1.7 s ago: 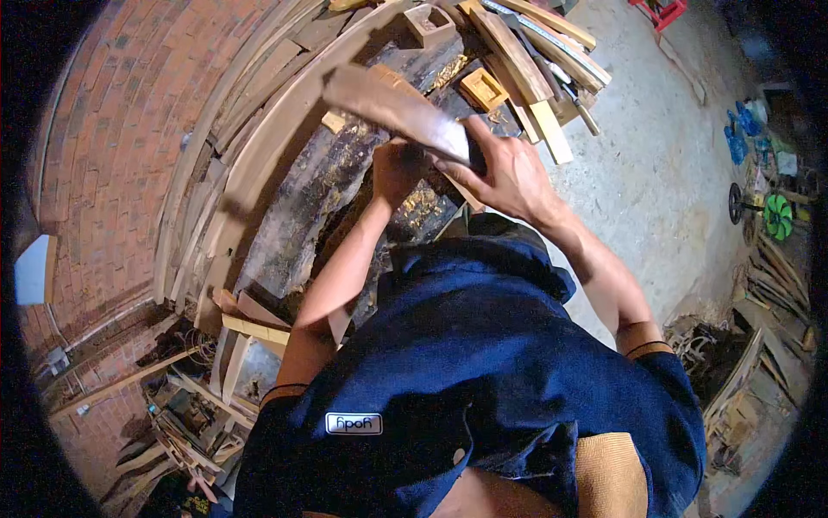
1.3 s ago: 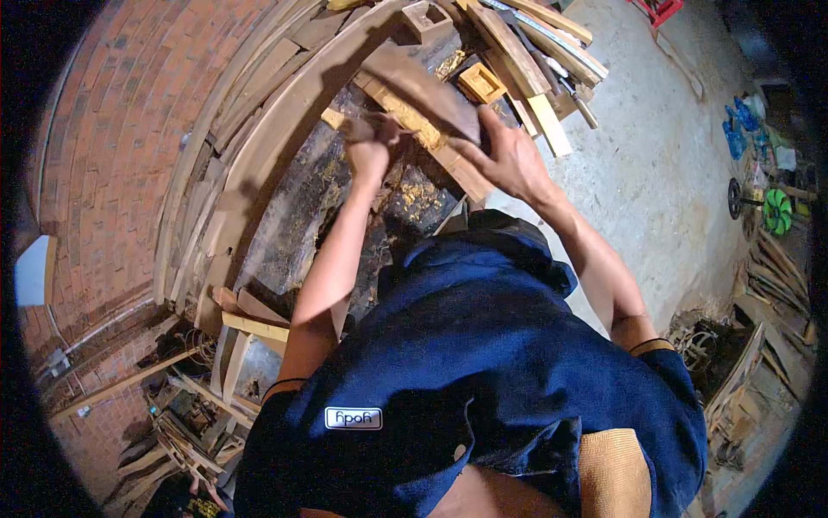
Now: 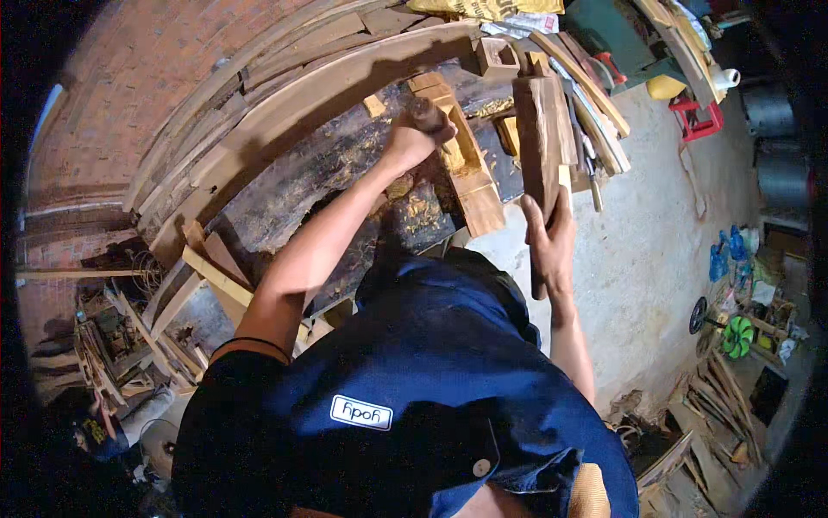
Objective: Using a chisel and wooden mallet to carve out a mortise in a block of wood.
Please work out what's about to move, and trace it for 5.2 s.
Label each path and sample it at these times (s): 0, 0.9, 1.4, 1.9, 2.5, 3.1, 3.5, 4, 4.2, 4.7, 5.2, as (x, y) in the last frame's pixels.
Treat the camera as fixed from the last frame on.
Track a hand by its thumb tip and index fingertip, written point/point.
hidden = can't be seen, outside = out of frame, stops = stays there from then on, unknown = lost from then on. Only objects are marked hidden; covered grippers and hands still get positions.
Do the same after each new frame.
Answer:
dark wooden mallet: (538, 162) (506, 151) (518, 152) (501, 132) (517, 158) (504, 149) (504, 185) (511, 168) (513, 155) (474, 140) (514, 155)
wooden-handled chisel: (430, 120) (421, 133) (437, 136) (412, 135) (429, 138) (407, 131) (405, 135) (427, 135) (434, 130) (429, 119) (423, 108)
left hand: (452, 131)/(445, 127) (448, 136)/(442, 139) (461, 150)/(451, 145) (441, 139)/(440, 140) (450, 146)/(444, 143) (434, 133)/(431, 132) (433, 133)/(427, 134) (456, 138)/(447, 137) (464, 136)/(455, 139) (473, 152)/(472, 141) (450, 113)/(445, 105)
right hand: (520, 199)/(537, 202) (497, 199)/(525, 193) (507, 202)/(536, 189) (496, 188)/(525, 179) (504, 201)/(532, 200) (498, 196)/(525, 191) (504, 223)/(528, 220) (507, 211)/(531, 209) (508, 201)/(534, 198) (492, 197)/(521, 170) (510, 205)/(537, 193)

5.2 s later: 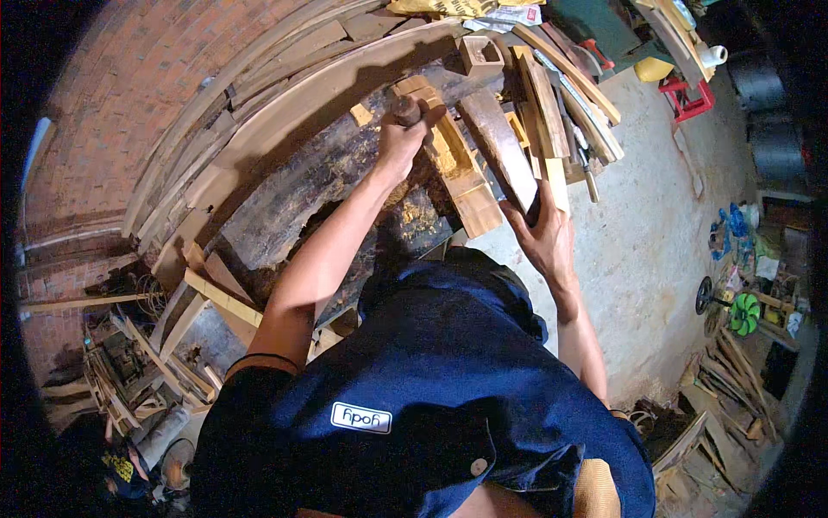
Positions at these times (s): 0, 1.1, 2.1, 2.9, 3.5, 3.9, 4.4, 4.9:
dark wooden mallet: (505, 155) (512, 154) (506, 152) (514, 123) (485, 141) (514, 141) (470, 153) (498, 152)
wooden-handled chisel: (410, 114) (412, 107) (465, 153) (447, 135) (415, 180) (405, 156) (445, 182) (429, 146)
left hand: (437, 118)/(432, 110) (435, 109)/(431, 105) (475, 162)/(471, 154) (473, 150)/(463, 146) (439, 181)/(441, 173) (439, 159)/(431, 158) (461, 176)/(454, 173) (456, 153)/(447, 150)
right hand: (504, 206)/(531, 192) (506, 206)/(533, 186) (503, 210)/(530, 189) (501, 192)/(536, 156) (488, 195)/(513, 181) (506, 190)/(534, 178) (488, 220)/(515, 183) (496, 203)/(521, 192)

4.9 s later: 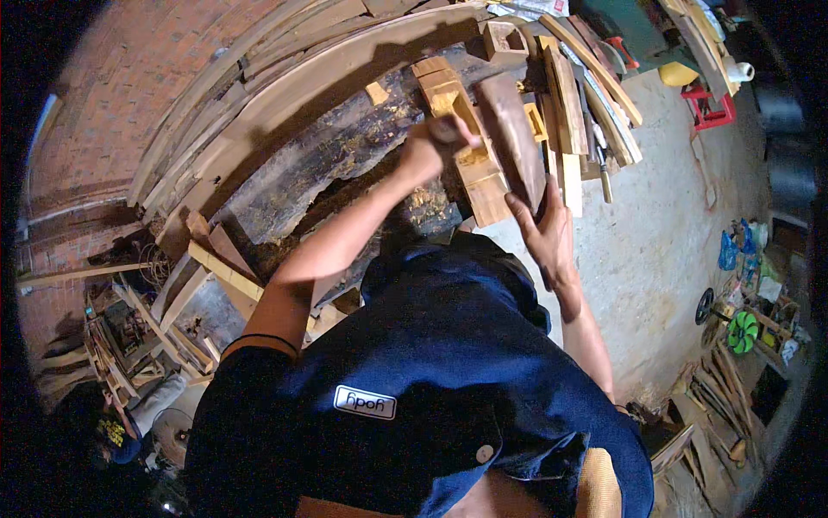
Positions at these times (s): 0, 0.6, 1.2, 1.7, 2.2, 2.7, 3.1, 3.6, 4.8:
dark wooden mallet: (516, 145) (540, 130) (492, 153) (544, 146) (540, 92) (473, 111) (530, 136) (517, 109) (519, 111)
wooden-handled chisel: (445, 132) (453, 130) (467, 177) (439, 116) (447, 121) (433, 106) (422, 96) (441, 122) (441, 125)
left hand: (472, 141)/(463, 137) (478, 142)/(464, 140) (477, 172)/(472, 166) (468, 131)/(454, 123) (475, 133)/(463, 134) (467, 122)/(460, 120) (449, 103)/(442, 101) (473, 132)/(460, 129) (468, 137)/(457, 136)
right hand: (510, 198)/(536, 188) (521, 188)/(551, 177) (500, 205)/(527, 189) (529, 190)/(549, 187) (508, 173)/(550, 140) (486, 167)/(518, 155) (518, 174)/(544, 166) (505, 168)/(539, 156) (505, 181)/(538, 154)

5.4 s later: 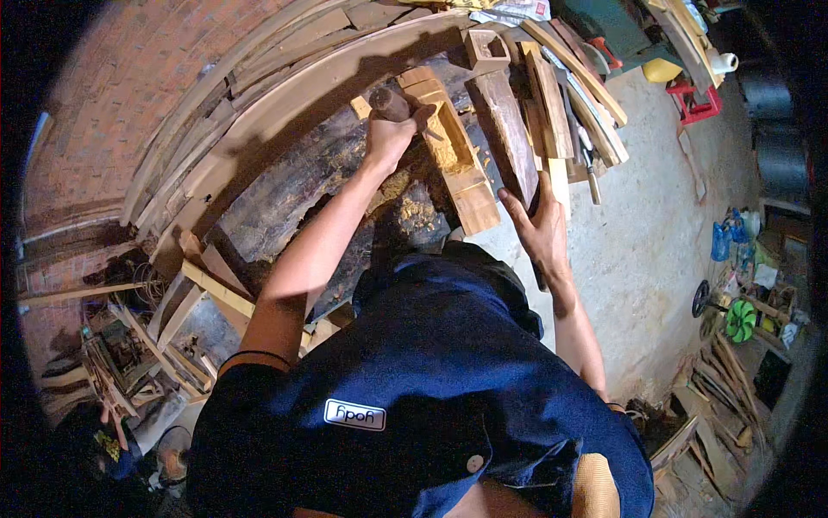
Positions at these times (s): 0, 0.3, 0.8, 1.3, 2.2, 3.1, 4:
dark wooden mallet: (511, 145) (502, 144) (471, 145) (523, 155) (501, 142) (513, 148) (509, 155)
wooden-handled chisel: (392, 107) (423, 135) (447, 166) (424, 116) (429, 115) (455, 140) (474, 164)
left hand: (433, 108)/(421, 111) (449, 140)/(440, 141) (459, 164)/(456, 155) (455, 132)/(441, 121) (463, 127)/(451, 125) (475, 155)/(463, 148) (484, 183)/(476, 168)
right hand: (502, 192)/(529, 172) (497, 201)/(527, 183) (474, 206)/(505, 183) (509, 194)/(533, 186) (492, 195)/(522, 181) (499, 208)/(533, 195) (498, 215)/(528, 197)

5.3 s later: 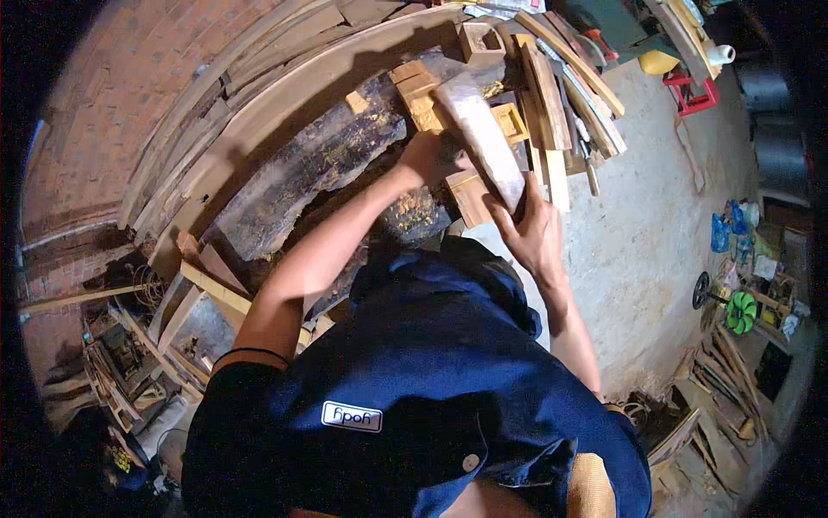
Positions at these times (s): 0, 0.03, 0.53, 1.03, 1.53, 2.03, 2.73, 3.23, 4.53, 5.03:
dark wooden mallet: (485, 142) (489, 144) (529, 158) (506, 157) (536, 158) (550, 145) (522, 166) (516, 178) (488, 138) (488, 138)
wooden-handled chisel: (453, 153) (449, 144) (432, 111) (483, 173) (458, 105) (481, 135) (409, 103) (341, 155) (316, 219) (305, 216)
long wood block with mortise: (433, 123) (433, 123) (433, 123) (433, 123) (433, 123) (433, 123) (433, 123) (433, 123) (438, 124) (442, 153)
left hand: (471, 161)/(466, 150) (468, 168)/(466, 157) (456, 125)/(445, 121) (484, 179)/(484, 171) (485, 129)/(470, 124) (496, 152)/(488, 141) (456, 113)/(445, 112) (366, 140)/(363, 143) (340, 200)/(332, 199) (328, 202)/(322, 200)
right hand: (487, 200)/(517, 188) (491, 200)/(520, 188) (515, 201)/(539, 193) (507, 215)/(535, 196) (519, 208)/(542, 201) (522, 211)/(548, 195) (513, 212)/(536, 204) (511, 209)/(532, 207) (446, 188)/(465, 146) (437, 192)/(462, 161)

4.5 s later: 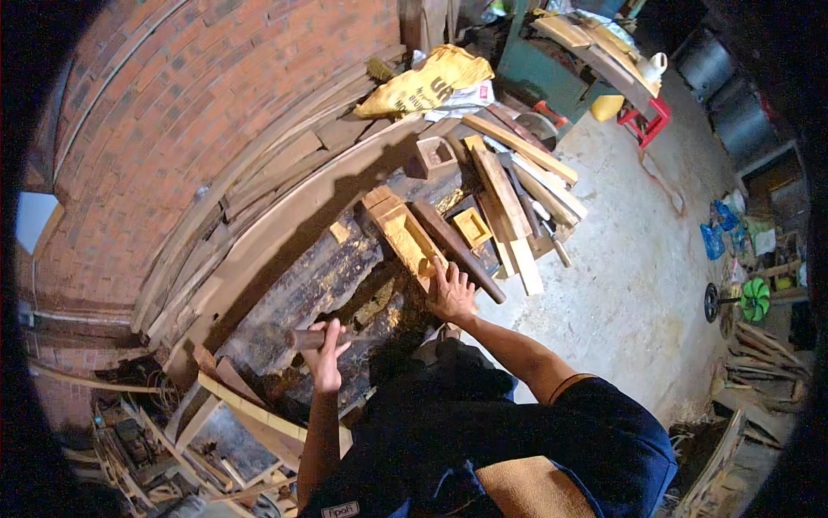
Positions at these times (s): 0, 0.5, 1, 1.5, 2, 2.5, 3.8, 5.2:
wooden-handled chisel: (317, 339) (308, 337) (320, 343) (348, 352) (374, 343) (372, 389) (366, 306) (395, 226)
long wood block with mortise: (410, 243) (415, 272) (413, 246) stops
left hand: (335, 322)/(329, 321) (325, 324)/(320, 323) (340, 331)/(335, 330) (370, 332)/(362, 332) (396, 319)/(385, 320) (388, 358)/(379, 362) (400, 288)/(389, 293) (427, 231)/(417, 233)
right hand: (430, 297)/(439, 257) (419, 304)/(438, 272) (428, 301)/(431, 266) (432, 295)/(433, 260) (423, 295)/(435, 256) (421, 286)/(422, 262) (421, 281)/(424, 264) (454, 272)/(468, 248)

